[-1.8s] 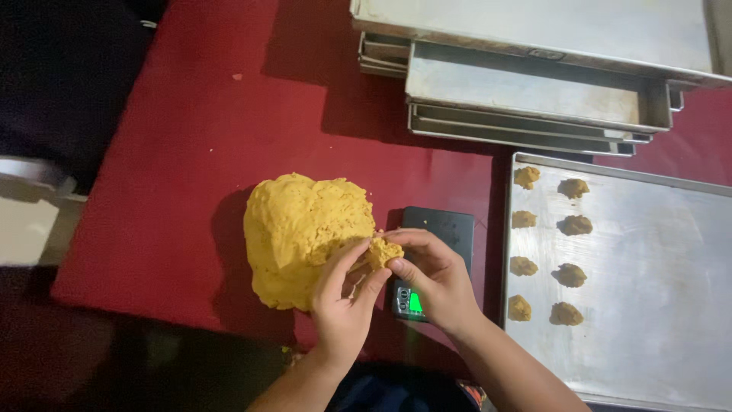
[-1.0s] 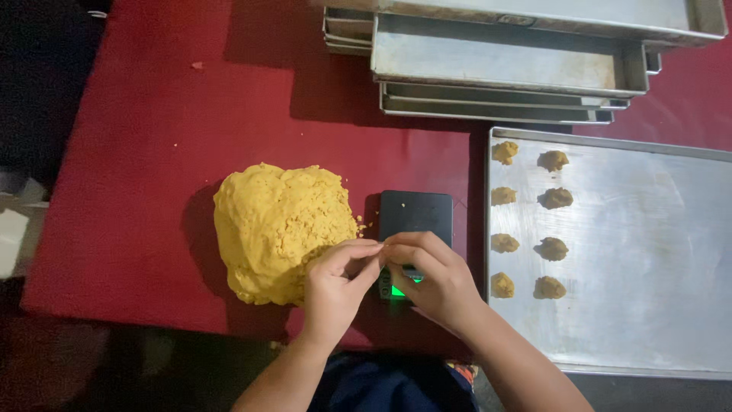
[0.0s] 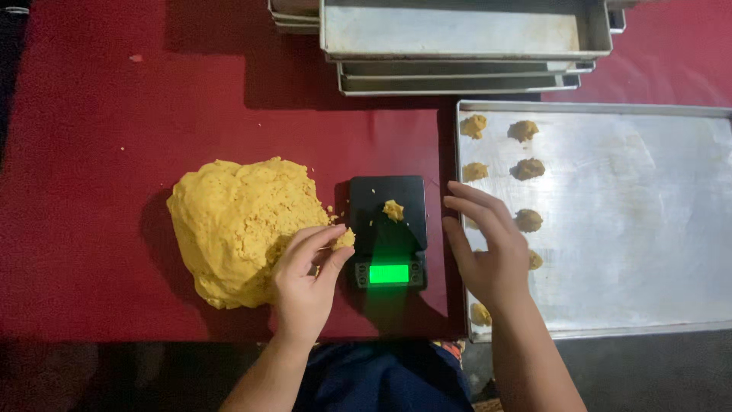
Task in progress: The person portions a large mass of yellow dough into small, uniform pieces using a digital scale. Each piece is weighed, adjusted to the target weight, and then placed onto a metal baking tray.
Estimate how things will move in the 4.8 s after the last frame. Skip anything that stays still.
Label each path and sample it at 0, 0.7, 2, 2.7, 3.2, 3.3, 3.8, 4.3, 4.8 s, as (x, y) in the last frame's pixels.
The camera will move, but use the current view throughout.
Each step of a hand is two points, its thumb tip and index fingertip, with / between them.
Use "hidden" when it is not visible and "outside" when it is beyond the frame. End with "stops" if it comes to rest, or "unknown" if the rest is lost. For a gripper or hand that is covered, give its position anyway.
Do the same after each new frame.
leftover bit of yellow dough: (345, 238) (386, 250) (390, 240) (373, 234) (379, 235) (381, 235) (388, 235) (378, 239) (372, 239)
left hand: (349, 248)/(342, 229) (391, 256)/(393, 241) (387, 251)/(388, 236) (370, 236)/(380, 216) (374, 241)/(389, 220) (375, 239)/(390, 217) (390, 239)/(389, 225) (381, 246)/(377, 230) (376, 243)/(377, 234)
right hand: (447, 220)/(443, 201) (406, 256)/(395, 252) (411, 250)/(400, 236) (407, 222)/(407, 211) (400, 217)/(400, 209) (406, 216)/(407, 206) (423, 224)/(414, 214) (410, 232)/(409, 220) (405, 239)/(392, 219)

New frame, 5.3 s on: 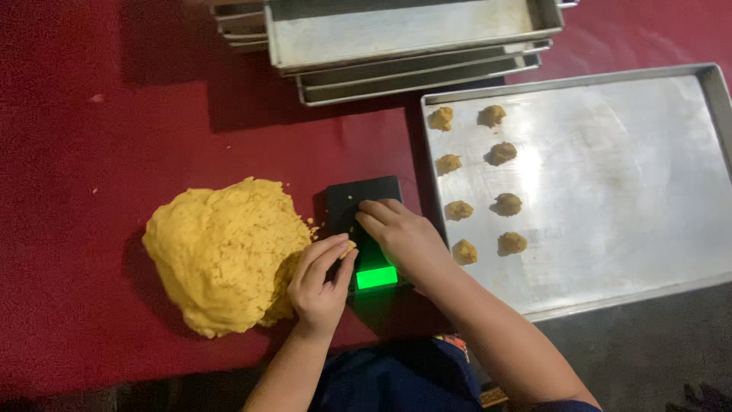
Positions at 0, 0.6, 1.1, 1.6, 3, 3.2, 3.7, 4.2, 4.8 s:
small yellow dough portion: (446, 241) (524, 268) (521, 289) hidden (519, 289) stops
small yellow dough portion: hidden hidden hidden hidden hidden (233, 230) (345, 206) (363, 216) (363, 216)
leftover bit of yellow dough: (349, 247) (453, 267) (485, 262) (430, 258) hidden hidden hidden hidden hidden
left hand: (357, 248)/(349, 242) (453, 271)/(453, 261) (487, 272)/(488, 258) (431, 266)/(428, 246) (193, 278)/(187, 244) (193, 274)/(185, 247) (248, 276)/(254, 254) (342, 246)/(356, 232) (342, 255)/(354, 242)
right hand: (377, 228)/(358, 220) (517, 280)/(524, 256) (514, 297)/(517, 284) (482, 262)/(484, 245) (234, 243)/(218, 232) (243, 230)/(230, 225) (352, 219)/(343, 199) (397, 216)/(379, 196) (406, 225)/(403, 217)

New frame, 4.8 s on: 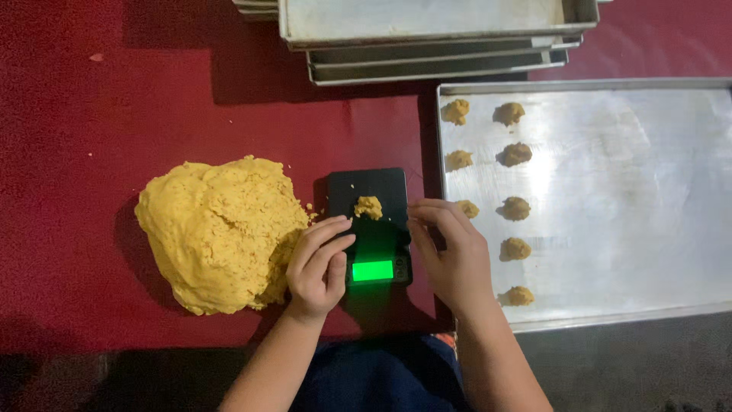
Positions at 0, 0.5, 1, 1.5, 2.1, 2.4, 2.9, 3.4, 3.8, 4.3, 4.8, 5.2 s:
small yellow dough portion: (368, 207) (365, 207) (454, 189) (511, 144) (558, 107) (561, 109) (568, 114) stops
small yellow dough portion: hidden hidden hidden hidden hidden hidden hidden hidden hidden (263, 180) (269, 220) (315, 229)
left hand: (343, 246)/(356, 233) (333, 239)/(347, 228) (384, 250)/(394, 237) (479, 213)/(486, 206) (481, 200)/(489, 193) (451, 209)/(463, 203) (317, 292)/(333, 281) (208, 261)/(190, 246) (195, 267)/(195, 244) (189, 269)/(188, 249) (279, 236)/(246, 217) (308, 242)/(297, 215)
right hand: (411, 220)/(410, 211) (386, 222)/(369, 207) (459, 199)/(446, 177) (588, 118)/(589, 103) (559, 122)/(558, 97) (604, 110)/(612, 85) (353, 205)/(345, 186) (244, 218)/(219, 196) (231, 210)/(218, 199) (265, 183)/(264, 176) (299, 226)/(262, 202) (319, 247)/(310, 216)

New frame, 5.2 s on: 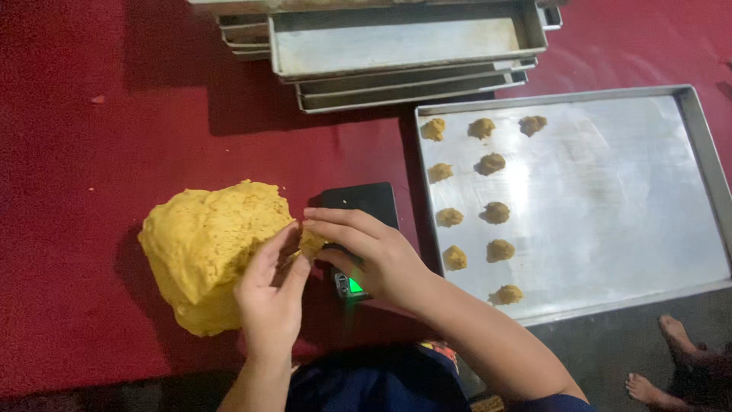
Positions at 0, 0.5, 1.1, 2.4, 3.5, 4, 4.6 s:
small yellow dough portion: (311, 240) (339, 230) (366, 220) (365, 218) (365, 218) (365, 218) hidden
leftover bit of yellow dough: hidden hidden (325, 232) (356, 248) (350, 236) (366, 243) (343, 234)
left hand: (305, 254)/(293, 230) (333, 240)/(325, 229) (327, 236)/(321, 224) (356, 253)/(351, 238) (355, 237)/(347, 224) (368, 248)/(361, 241) (338, 238)/(335, 237)
right hand: (317, 254)/(307, 226) (332, 245)/(324, 234) (372, 225)/(367, 202) (367, 252)/(356, 244) (404, 219)/(385, 204) (373, 248)/(367, 242) (375, 235)/(354, 217)

